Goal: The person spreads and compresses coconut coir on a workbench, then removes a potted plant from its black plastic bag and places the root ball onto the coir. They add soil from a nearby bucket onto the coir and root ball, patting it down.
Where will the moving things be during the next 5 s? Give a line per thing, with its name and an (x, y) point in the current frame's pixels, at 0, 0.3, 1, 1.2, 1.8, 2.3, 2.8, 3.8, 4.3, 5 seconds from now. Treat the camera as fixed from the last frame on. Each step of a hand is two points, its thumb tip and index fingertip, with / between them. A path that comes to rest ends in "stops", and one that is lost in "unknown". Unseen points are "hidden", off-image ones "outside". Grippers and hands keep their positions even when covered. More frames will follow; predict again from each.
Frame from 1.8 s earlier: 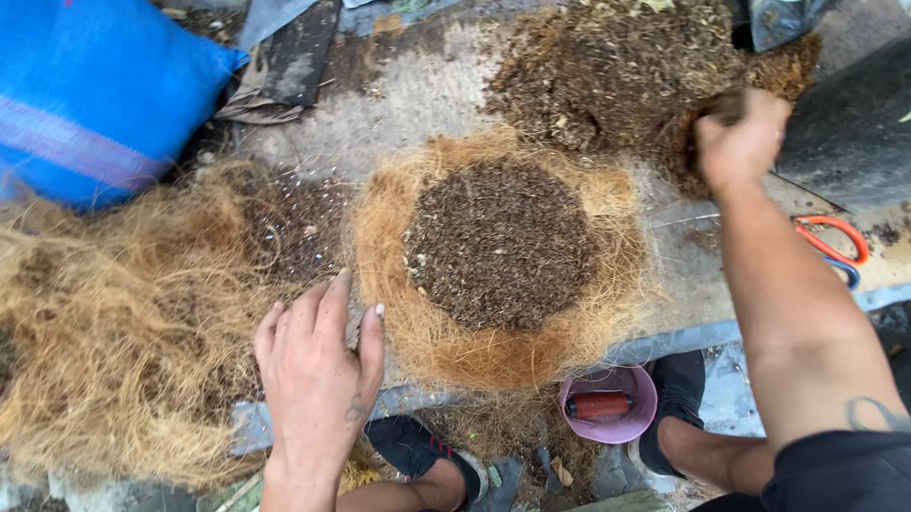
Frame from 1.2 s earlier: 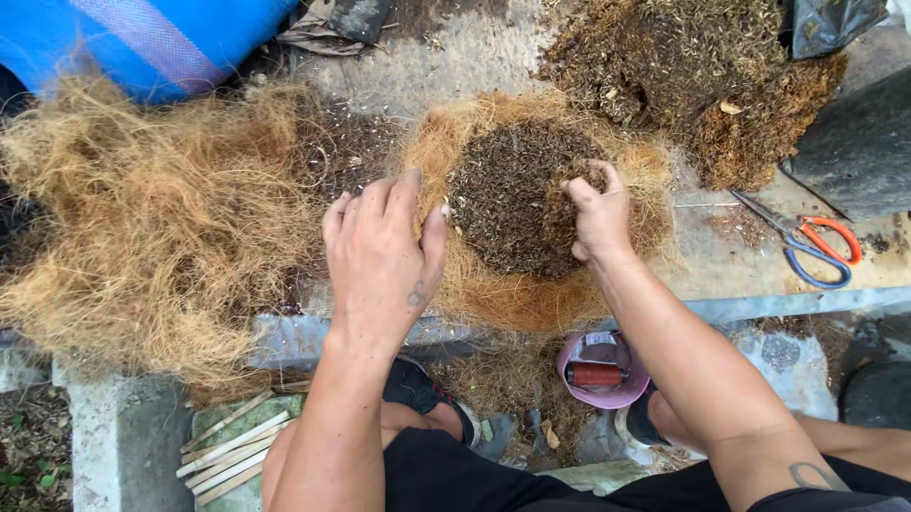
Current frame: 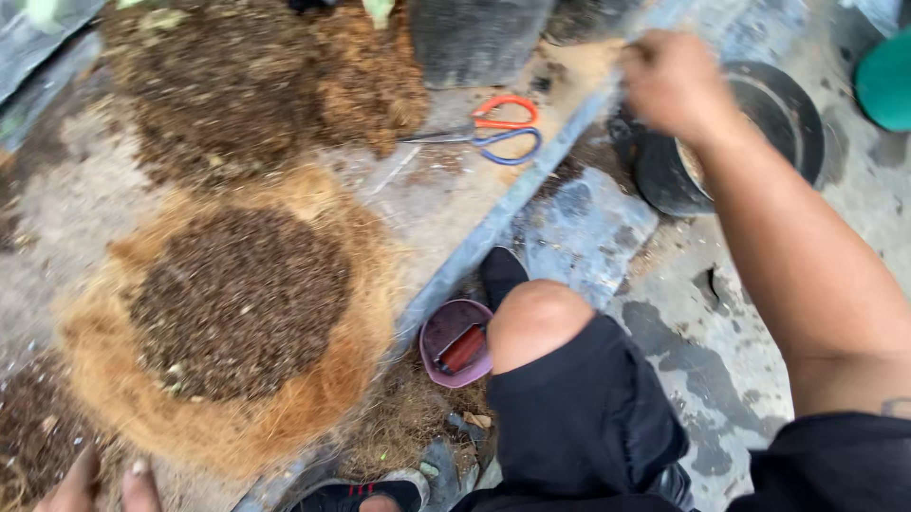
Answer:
black plastic bucket: (737, 138) (730, 142) (697, 159) (611, 202) (618, 210) (618, 210) (614, 213) (612, 199) stops
clump of brown coco peat: (641, 68) (726, 244) (669, 276) (588, 306) hidden hidden hidden hidden hidden hidden
left hand: (140, 451)/(96, 444) (130, 435)/(96, 431) (213, 402)/(179, 381) (218, 399)/(184, 376) (237, 400)/(203, 375) (231, 411)/(196, 385) (220, 416)/(188, 395) (218, 424)/(184, 401) (220, 425)/(185, 403) (274, 384)/(240, 352)
right hand: (626, 66)/(633, 68) (768, 194)/(739, 206) (681, 244)/(667, 246) (608, 273)/(587, 274) (553, 214)/(556, 181) (598, 235)/(596, 210) (650, 184)/(650, 172) (545, 205)/(564, 170) (576, 241)/(587, 205) (566, 247)/(581, 201)

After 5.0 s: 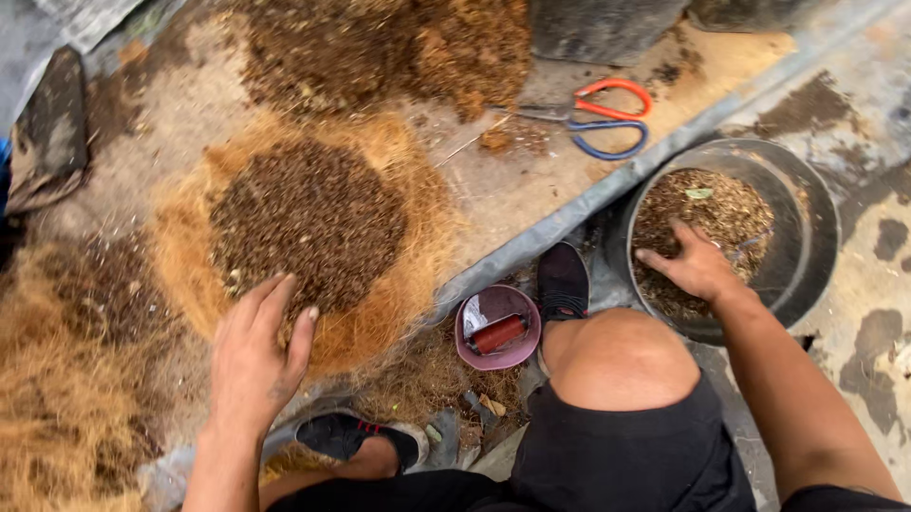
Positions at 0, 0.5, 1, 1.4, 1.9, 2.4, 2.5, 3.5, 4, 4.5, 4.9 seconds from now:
handful of dark soil mix: hidden hidden (830, 205) (731, 55) (364, 122) (331, 115) (334, 117) (347, 126) (306, 151) hidden hidden
left hand: (311, 315)/(289, 278) (240, 300)/(203, 270) (179, 319)/(132, 293) (157, 325)/(102, 303) (111, 353)/(45, 334) (106, 339)/(38, 314) (95, 342)/(26, 320) (93, 346)/(21, 322) (94, 345)/(18, 323) (92, 350)/(19, 326) (96, 360)/(25, 337)
right hand: (639, 261)/(672, 215) (663, 268)/(674, 227) (805, 178)/(816, 163) (696, 29)/outside (340, 100)/(334, 78) (323, 127)/(328, 113) (318, 122)/(328, 113) (342, 122)/(340, 119) (318, 175)/(317, 164) (315, 209)/(324, 192) (647, 93)/(661, 77)

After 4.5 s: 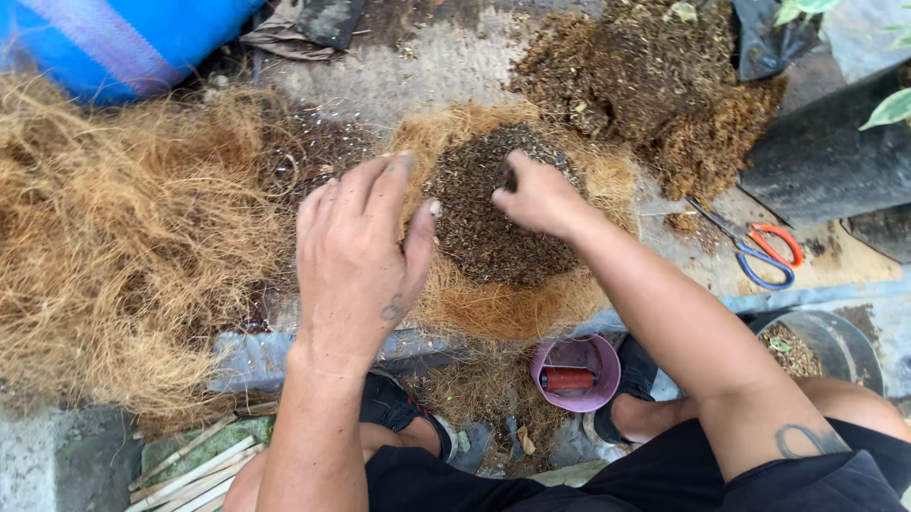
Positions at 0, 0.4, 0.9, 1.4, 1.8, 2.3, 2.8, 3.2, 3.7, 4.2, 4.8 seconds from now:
left hand: (428, 206)/(403, 153) (417, 215)/(393, 164) (433, 209)/(411, 159) (403, 220)/(377, 168) (410, 221)/(385, 170) (416, 219)/(390, 169) (420, 215)/(395, 167) (420, 215)/(399, 164) (429, 214)/(408, 162) stops
right hand: (507, 194)/(516, 184) (818, 253)/(826, 247) (742, 221)/(750, 200) (518, 175)/(532, 136) (460, 220)/(449, 184) (451, 197)/(464, 159) (460, 233)/(465, 188) (423, 266)/(418, 230) (533, 258)/(516, 222) (536, 285)/(510, 259) (507, 272)/(506, 219)

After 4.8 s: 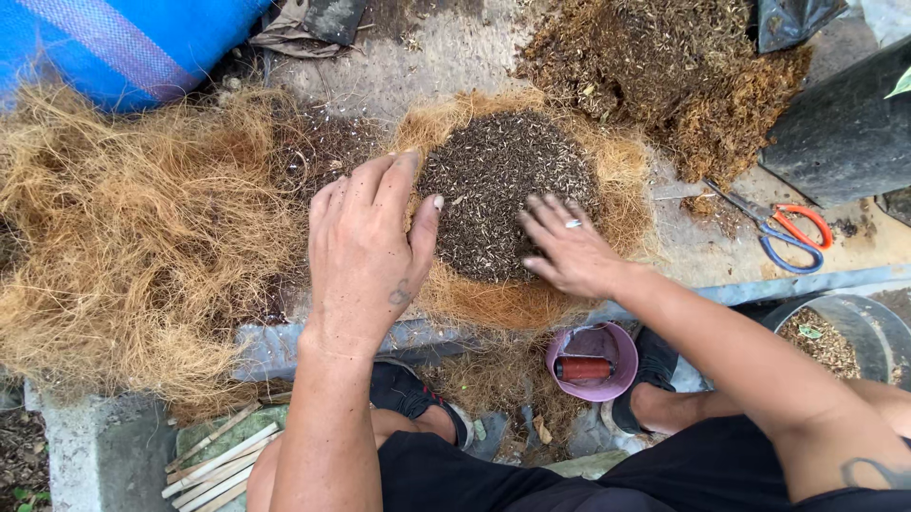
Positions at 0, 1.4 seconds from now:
right hand: (518, 261)/(516, 208) (587, 253)/(580, 229)

